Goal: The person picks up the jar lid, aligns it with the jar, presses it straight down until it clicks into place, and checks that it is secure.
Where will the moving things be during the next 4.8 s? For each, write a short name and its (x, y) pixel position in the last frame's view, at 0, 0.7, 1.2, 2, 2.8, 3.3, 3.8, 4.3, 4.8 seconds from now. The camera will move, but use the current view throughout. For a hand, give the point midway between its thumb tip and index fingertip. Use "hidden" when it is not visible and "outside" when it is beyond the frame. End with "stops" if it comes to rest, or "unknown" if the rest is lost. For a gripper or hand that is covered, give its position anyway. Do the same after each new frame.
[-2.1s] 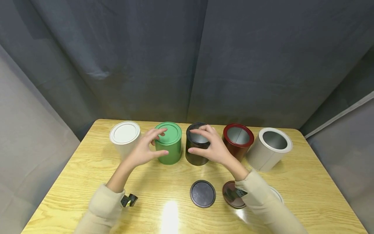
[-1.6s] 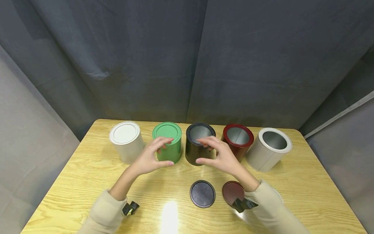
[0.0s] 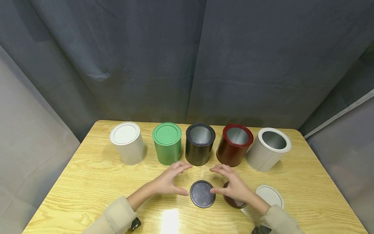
black round lid: (203, 194) (203, 194) (203, 194) (203, 193) (204, 190) (205, 186) (205, 182) (206, 179) (207, 172)
left hand: (196, 178) (199, 184) (200, 188) (202, 187) (202, 184) (201, 181) (201, 178) (201, 174) (201, 168)
right hand: (215, 179) (213, 188) (213, 190) (212, 190) (213, 188) (215, 185) (216, 182) (217, 178) (219, 172)

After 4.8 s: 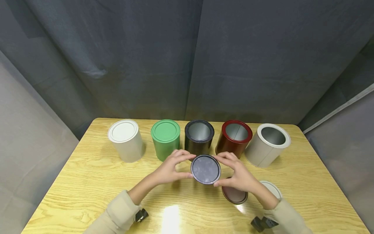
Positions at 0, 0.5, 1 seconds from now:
black round lid: (206, 169) (206, 159) (206, 148)
left hand: (200, 165) (200, 156) (201, 148)
right hand: (218, 169) (218, 159) (218, 149)

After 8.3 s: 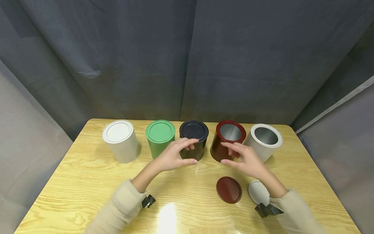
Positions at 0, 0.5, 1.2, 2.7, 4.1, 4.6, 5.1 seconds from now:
dark red round lid: (229, 190) (229, 190) (229, 190) (229, 190) (230, 187) (230, 185) (231, 181)
left hand: (203, 151) (210, 162) (218, 170) (227, 184) (228, 183) (227, 180) (229, 177)
right hand: (226, 153) (232, 162) (237, 172) (238, 188) (237, 186) (238, 184) (239, 180)

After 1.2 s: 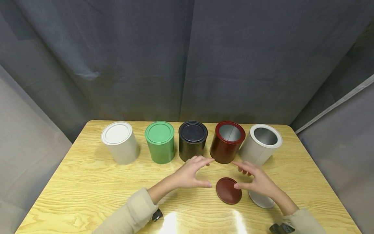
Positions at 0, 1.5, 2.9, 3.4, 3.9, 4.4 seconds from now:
dark red round lid: (228, 190) (228, 190) (229, 188) (230, 186) (230, 182) (231, 176)
left hand: (218, 171) (227, 185) (228, 184) (227, 181) (228, 177) (228, 171)
right hand: (237, 173) (237, 189) (237, 186) (238, 184) (238, 181) (240, 175)

